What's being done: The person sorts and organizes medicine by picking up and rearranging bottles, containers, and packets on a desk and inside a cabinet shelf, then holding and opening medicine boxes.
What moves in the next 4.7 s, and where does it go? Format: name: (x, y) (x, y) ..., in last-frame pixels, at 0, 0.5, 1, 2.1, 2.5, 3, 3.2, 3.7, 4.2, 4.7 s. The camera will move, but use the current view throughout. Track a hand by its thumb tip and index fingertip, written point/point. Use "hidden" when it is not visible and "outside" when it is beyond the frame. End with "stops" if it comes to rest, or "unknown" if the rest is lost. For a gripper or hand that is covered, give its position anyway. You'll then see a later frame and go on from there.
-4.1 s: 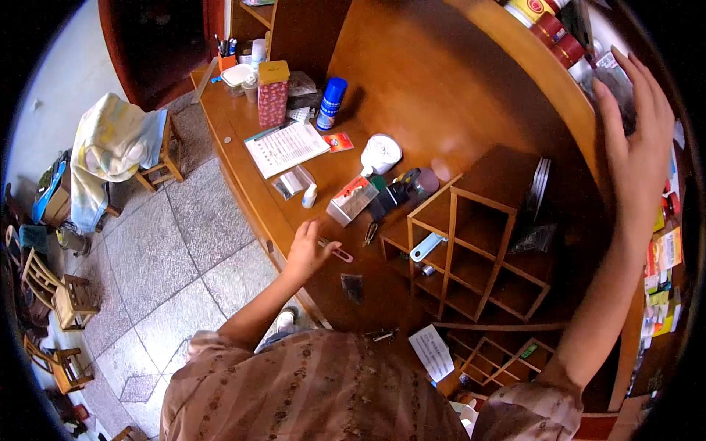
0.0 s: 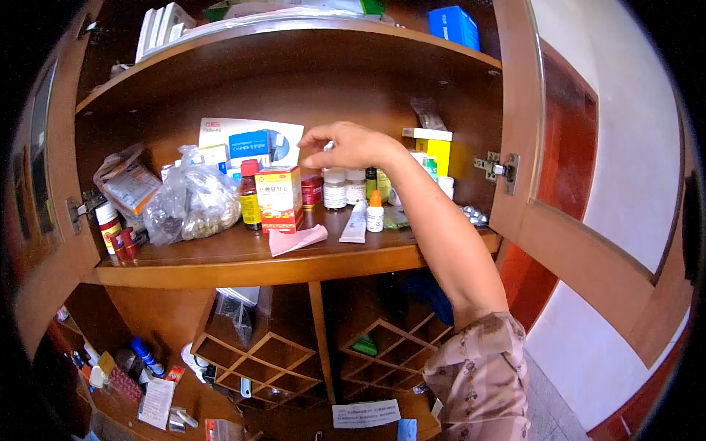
orange and white medicine box: (279, 200) (303, 194) (332, 188) (305, 193) stops
brown bottle with red cap and yellow label: (250, 196) (250, 196) (250, 196) (254, 187) (340, 156) (339, 187) (338, 187) (321, 187) stops
white ointment tube: (354, 224) (354, 224) (354, 224) (354, 224) (354, 224) (354, 224) (354, 224) (354, 234) (376, 216) (382, 222)
clear plastic box of cotton swabs: hidden hidden (229, 434) outside outside (228, 440) outside (232, 438) stops

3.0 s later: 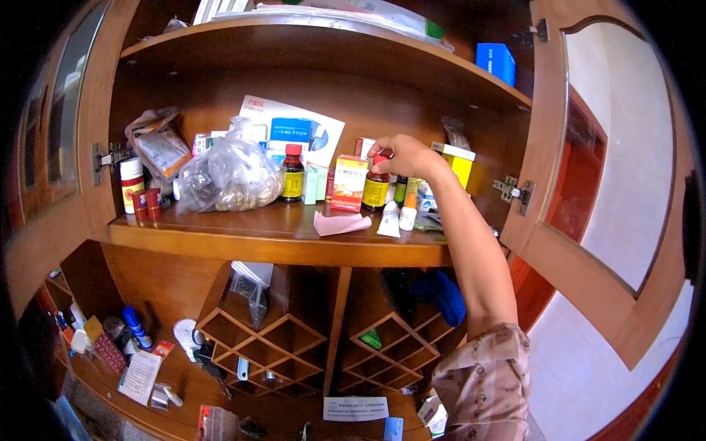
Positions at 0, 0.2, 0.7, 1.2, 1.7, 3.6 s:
white ointment tube: (389, 220) (389, 220) (389, 229) (408, 216) (419, 221) (419, 221)
right hand: (376, 171)/(373, 157) (375, 171)/(370, 159) (387, 224)/(382, 213) (415, 230)/(406, 226) (385, 187)/(379, 170) unknown

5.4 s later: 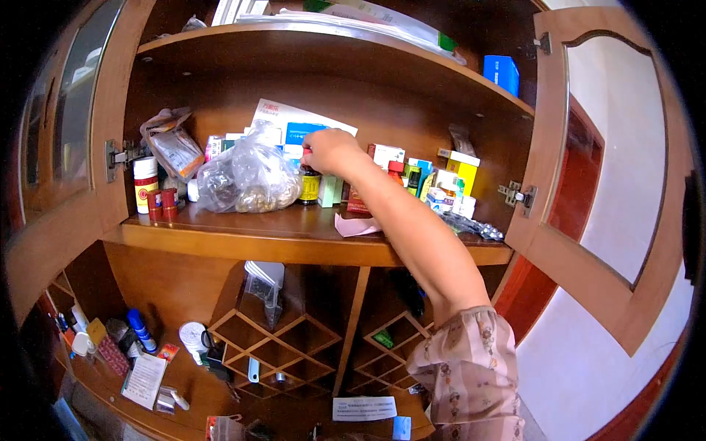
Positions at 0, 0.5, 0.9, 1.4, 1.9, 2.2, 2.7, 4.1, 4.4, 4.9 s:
pink cloth: (355, 226) (355, 226) (355, 226) (357, 225) (356, 128) (330, 163) (327, 169) hidden hidden hidden
clear plastic bag of foil-wrapped pills: (249, 175) (249, 175) (249, 175) (249, 175) (249, 175) (249, 175) (249, 175) (312, 189) (326, 196) (321, 201)
clear plastic box of cotton swabs: hidden hidden hidden (238, 424) (236, 427) (232, 430) (230, 433) (177, 240) (236, 197) (245, 197)

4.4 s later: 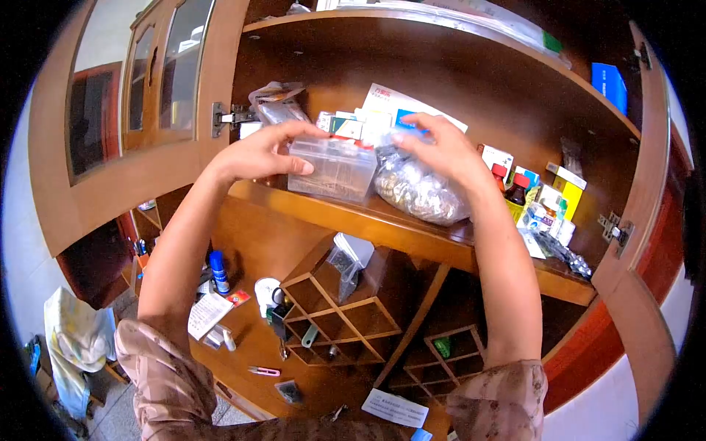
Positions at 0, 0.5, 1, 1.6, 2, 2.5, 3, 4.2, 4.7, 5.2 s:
clear plastic bag of foil-wrapped pills: (421, 185) (416, 189) (397, 180) stops
small spray bottle with blue label: (228, 338) (228, 338) (228, 338) (228, 338) (227, 335) (223, 340) (222, 348) (228, 356) (235, 317) (252, 326)
left hand: (313, 169)/(327, 134) (328, 171)/(356, 145) (256, 202)/(270, 163) (232, 354)/(223, 349) (237, 339)/(225, 337) (205, 348)/(240, 331) (198, 353)/(239, 346) (237, 367)/(217, 351) (247, 332)/(228, 313) (256, 340)/(233, 323)
right hand: (401, 137)/(413, 116) (393, 200)/(382, 152) (399, 201)/(385, 157) (382, 166)/(382, 126) (506, 149)/(507, 140) (420, 157)/(410, 138) (408, 161)/(393, 138) (379, 176)/(375, 167) (380, 181)/(383, 171) (387, 178)/(386, 174)

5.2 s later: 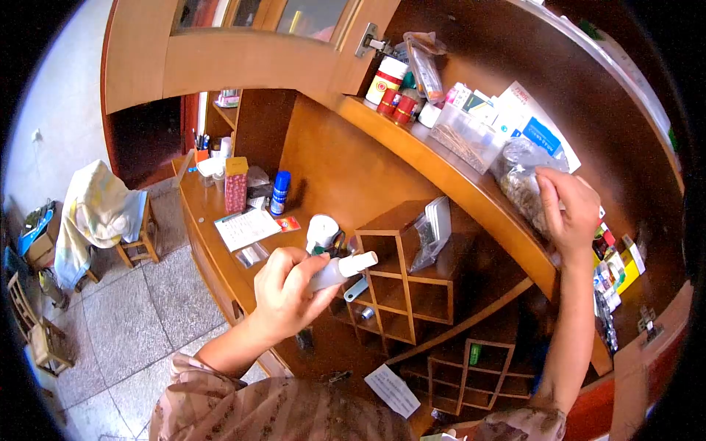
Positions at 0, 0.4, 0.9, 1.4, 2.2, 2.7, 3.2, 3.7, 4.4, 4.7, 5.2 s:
small spray bottle with blue label: (340, 270) (344, 315) (336, 321) (329, 316) (343, 341) stops
small zip bag with white contents: (252, 255) (252, 255) (252, 255) (252, 255) (252, 255) (252, 255) (255, 251) (275, 268) (269, 249) stops
pink thread snips: (290, 308) (290, 308) (290, 308) (290, 308) (290, 308) (290, 308) (290, 308) (290, 308) (292, 310) (295, 309) (285, 287)
left hand: (332, 285)/(320, 260) (331, 323)/(322, 304) (311, 343)/(309, 306) (306, 336)/(300, 309) (276, 350)/(269, 338) (263, 294)/(260, 288) (252, 258)/(249, 258) (259, 262)/(266, 268) (288, 302)/(290, 291) (285, 299)/(288, 293) (302, 304)/(295, 293)
right hand: (540, 184)/(540, 180) (357, 349)/(368, 293) (352, 333)/(356, 308) (342, 329)/(345, 303) (341, 340)/(348, 336) (343, 348)/(357, 329) (362, 354)/(381, 335) (367, 347)/(381, 328) (375, 361)/(385, 344) (367, 360)/(374, 343) (363, 362)/(370, 346)

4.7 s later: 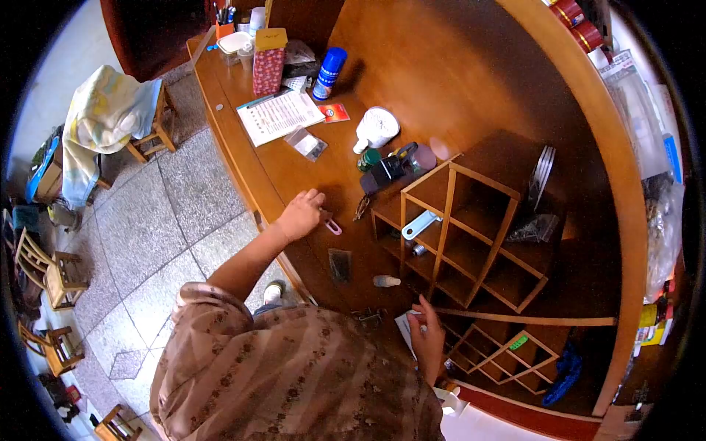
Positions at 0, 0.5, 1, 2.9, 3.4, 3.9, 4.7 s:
pink thread snips: (331, 224) (322, 195) (316, 198) hidden hidden hidden (647, 170)
small blue packet: hidden hidden (424, 381) (424, 381) (416, 377) (422, 380) (513, 408)
left hand: (323, 218)/(326, 209) (342, 224)/(335, 208) (313, 203)/(316, 196) (643, 186)/(644, 157) (394, 231)/(387, 217) (372, 219)/(365, 210) (376, 232)/(363, 223)
right hand: (411, 317)/(424, 297) (406, 318)/(417, 299) (403, 323)/(414, 302) (411, 393)/(413, 386) (404, 378)/(417, 384) (399, 377)/(424, 375) (486, 418)/(502, 415)

